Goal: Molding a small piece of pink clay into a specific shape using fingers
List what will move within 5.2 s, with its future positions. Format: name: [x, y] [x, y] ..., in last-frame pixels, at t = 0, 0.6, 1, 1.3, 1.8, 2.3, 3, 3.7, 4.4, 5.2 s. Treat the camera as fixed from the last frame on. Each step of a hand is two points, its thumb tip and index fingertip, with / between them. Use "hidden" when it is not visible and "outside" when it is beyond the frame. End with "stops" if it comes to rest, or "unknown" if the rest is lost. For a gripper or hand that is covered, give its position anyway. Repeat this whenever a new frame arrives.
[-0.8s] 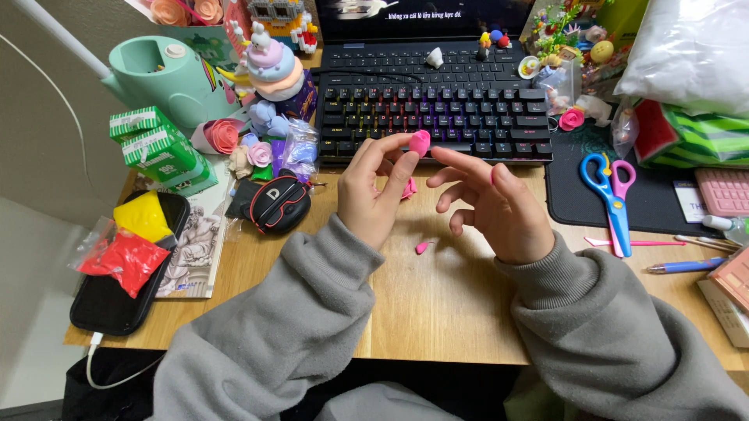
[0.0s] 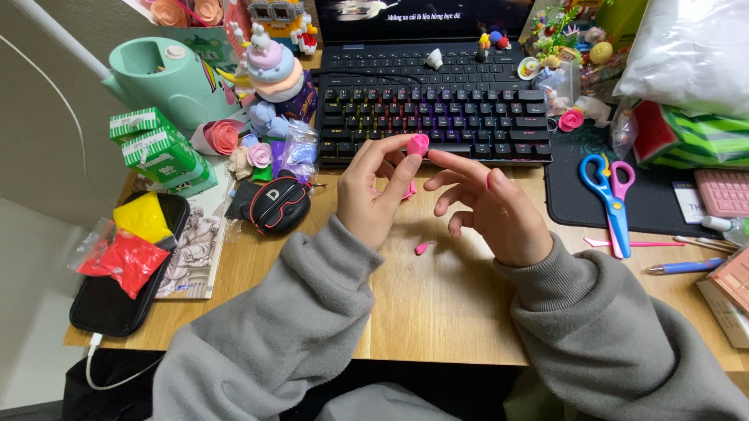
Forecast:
pink clay rosebud: [418, 145] [423, 146] [425, 151] [422, 148] [424, 149] [444, 166] [451, 175] [447, 177] [446, 174] [452, 178]
left hand: [419, 157]/[417, 135] [424, 158]/[418, 136] [427, 164]/[420, 142] [422, 162]/[418, 140] [420, 161]/[418, 139] [436, 174]/[443, 155] [442, 184]/[458, 164] [443, 185]/[460, 172] [445, 187]/[456, 167] [449, 189]/[462, 167]
right hand: [495, 173]/[432, 156] [496, 172]/[434, 150] [494, 172]/[433, 152] [492, 176]/[434, 151] [492, 176]/[436, 150] [476, 175]/[465, 175] [483, 176]/[459, 192] [476, 179]/[452, 193] [479, 174]/[452, 185] [471, 175]/[466, 193]

